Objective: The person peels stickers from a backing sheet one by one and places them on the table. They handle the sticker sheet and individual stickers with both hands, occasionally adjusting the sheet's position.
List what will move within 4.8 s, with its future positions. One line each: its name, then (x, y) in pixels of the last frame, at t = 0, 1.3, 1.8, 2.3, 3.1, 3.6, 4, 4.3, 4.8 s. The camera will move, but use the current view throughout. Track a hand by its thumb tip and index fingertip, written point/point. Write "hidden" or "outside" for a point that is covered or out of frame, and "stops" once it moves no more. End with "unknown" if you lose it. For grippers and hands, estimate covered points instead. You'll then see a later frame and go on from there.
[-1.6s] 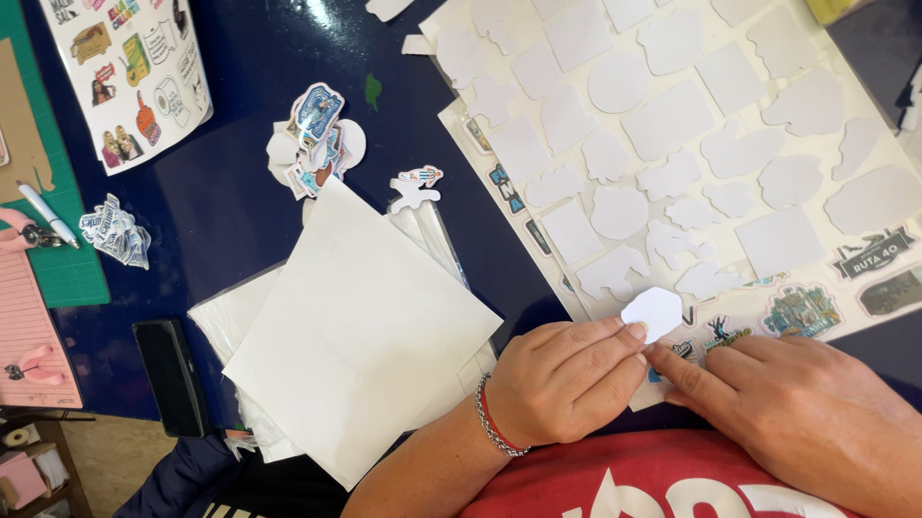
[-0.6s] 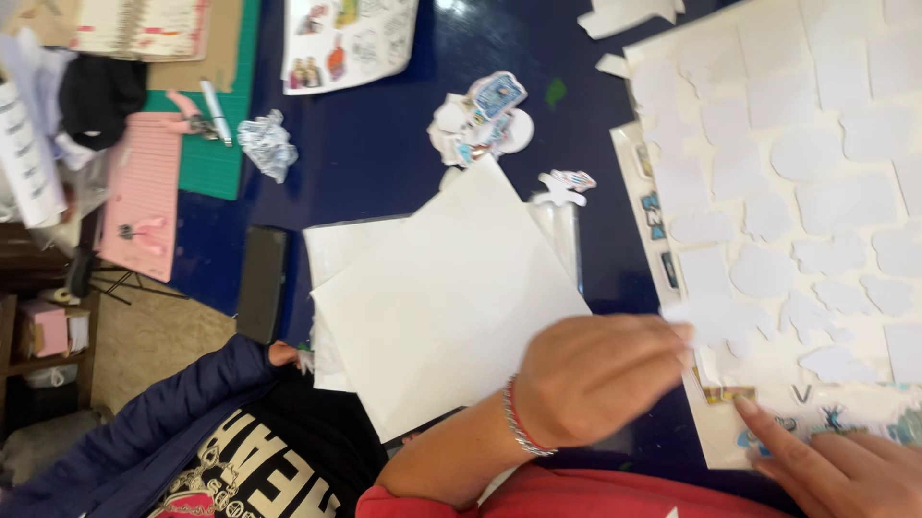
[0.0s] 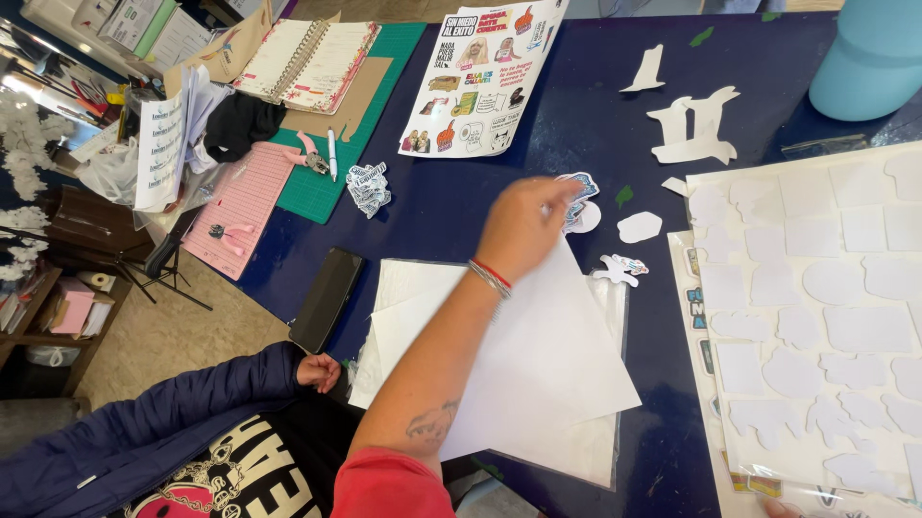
small white oblong sticker: hidden hidden hidden hidden (543, 168) (787, 466) (782, 475) (791, 484) (786, 484)
left hand: (571, 206)/(579, 195) (556, 189)/(567, 149) (557, 191)/(575, 158) (553, 200)/(560, 164) (540, 163)/(536, 153) (760, 456)/(773, 445) (759, 469)/(773, 452) (772, 468)/(798, 456) (778, 467)/(798, 452)

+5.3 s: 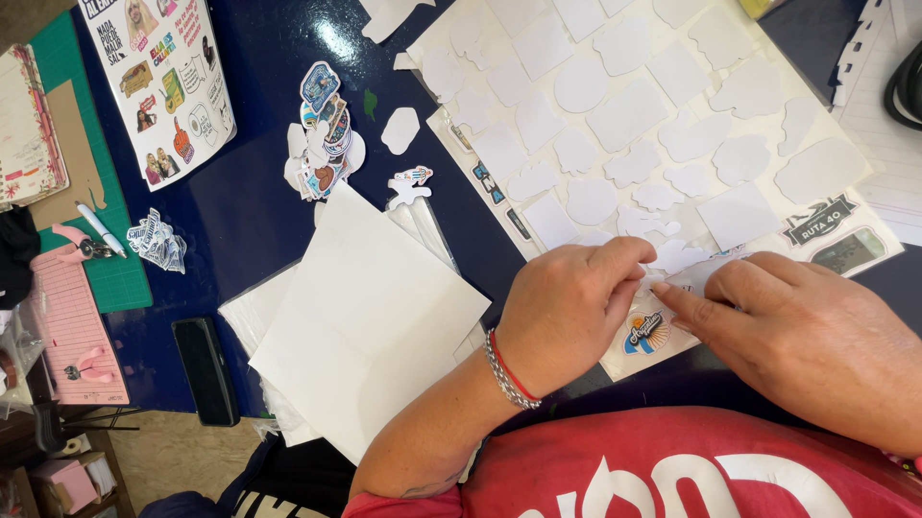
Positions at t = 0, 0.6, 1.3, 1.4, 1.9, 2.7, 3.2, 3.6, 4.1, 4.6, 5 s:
small white oblong sticker: (651, 278) (642, 301) stops
small white bust-shaped sticker: hidden hidden hidden hidden (340, 157) (461, 249) (608, 324) (615, 326) (623, 325) stops
left hand: (637, 277)/(644, 257) (559, 267)/(551, 240) (323, 215)/(317, 193) (325, 190)/(307, 169) (336, 169)/(321, 145) (449, 245)/(445, 227) (591, 313)/(597, 301) (602, 314)/(609, 304) (605, 314)/(609, 308) (604, 313)/(609, 304) (597, 306)/(606, 300)
right hand: (719, 340)/(657, 284) (720, 341)/(649, 279) (705, 313)/(680, 279) (722, 305)/(694, 273) (725, 305)/(704, 271) (674, 380)/(631, 321) (709, 376)/(640, 325) (717, 379)/(644, 331) (717, 377)/(651, 337) (709, 375)/(665, 337) (707, 362)/(654, 333)

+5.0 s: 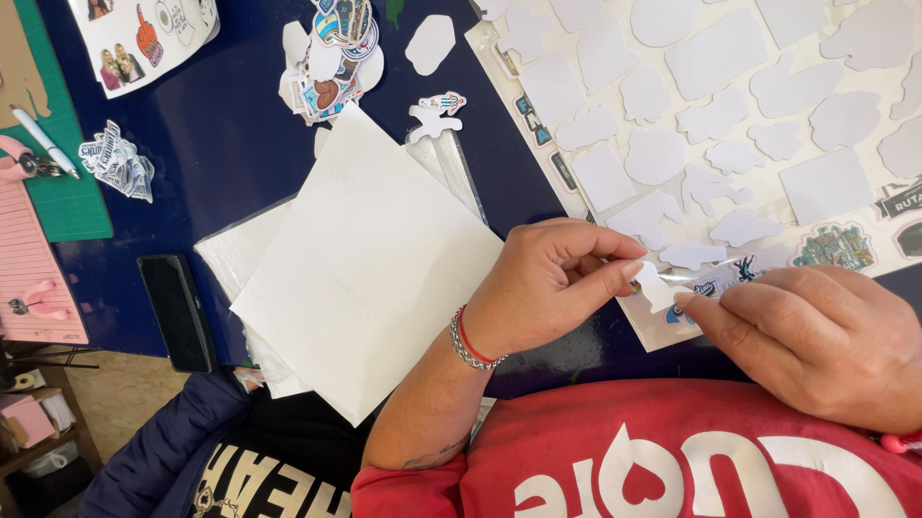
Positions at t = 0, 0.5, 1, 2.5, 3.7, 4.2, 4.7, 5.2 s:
white watermarked paper sheet: (364, 263) (364, 263) (364, 263) (364, 263) (395, 328) (322, 306) outside outside
left hand: (631, 268)/(640, 260) (592, 254)/(592, 242) (615, 266)/(617, 256) (659, 297)/(636, 287) (424, 398)/(413, 371) (235, 483)/(237, 434) (397, 178)/(306, 127) outside
right hand: (740, 333)/(688, 300) (733, 323)/(686, 300) (731, 329)/(691, 305) (770, 302)/(732, 276) (689, 225)/(660, 214) (533, 377)/(473, 256) (734, 13)/outside outside

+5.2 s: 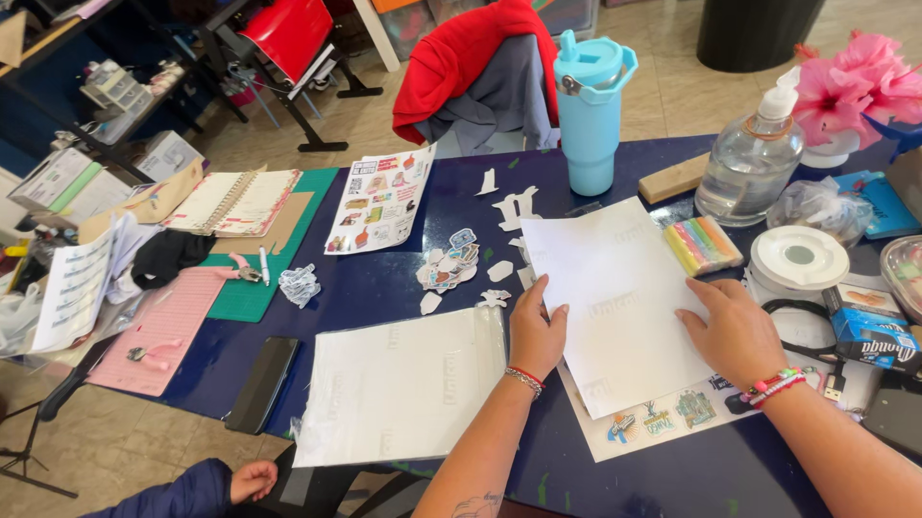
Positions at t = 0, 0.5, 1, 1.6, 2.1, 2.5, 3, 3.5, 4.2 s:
white watermarked paper sheet: (622, 305) (620, 301) (624, 294) (614, 309) (633, 310) (638, 311) (636, 316) (635, 325) (629, 329)
left hand: (563, 309)/(545, 276) (569, 305)/(544, 264) (571, 312)/(544, 266) (566, 334)/(535, 300) (520, 278)/(519, 259) (521, 275)/(520, 255) (543, 282)/(527, 252) (553, 294)/(549, 260) (549, 293)/(547, 266)
right hand: (684, 314)/(692, 282) (689, 312)/(693, 282) (691, 316)/(700, 296) (694, 327)/(703, 307) (718, 321)/(720, 306) (726, 325)/(721, 310) (724, 333)/(729, 316) (717, 348)/(718, 327) (710, 354)/(709, 334)

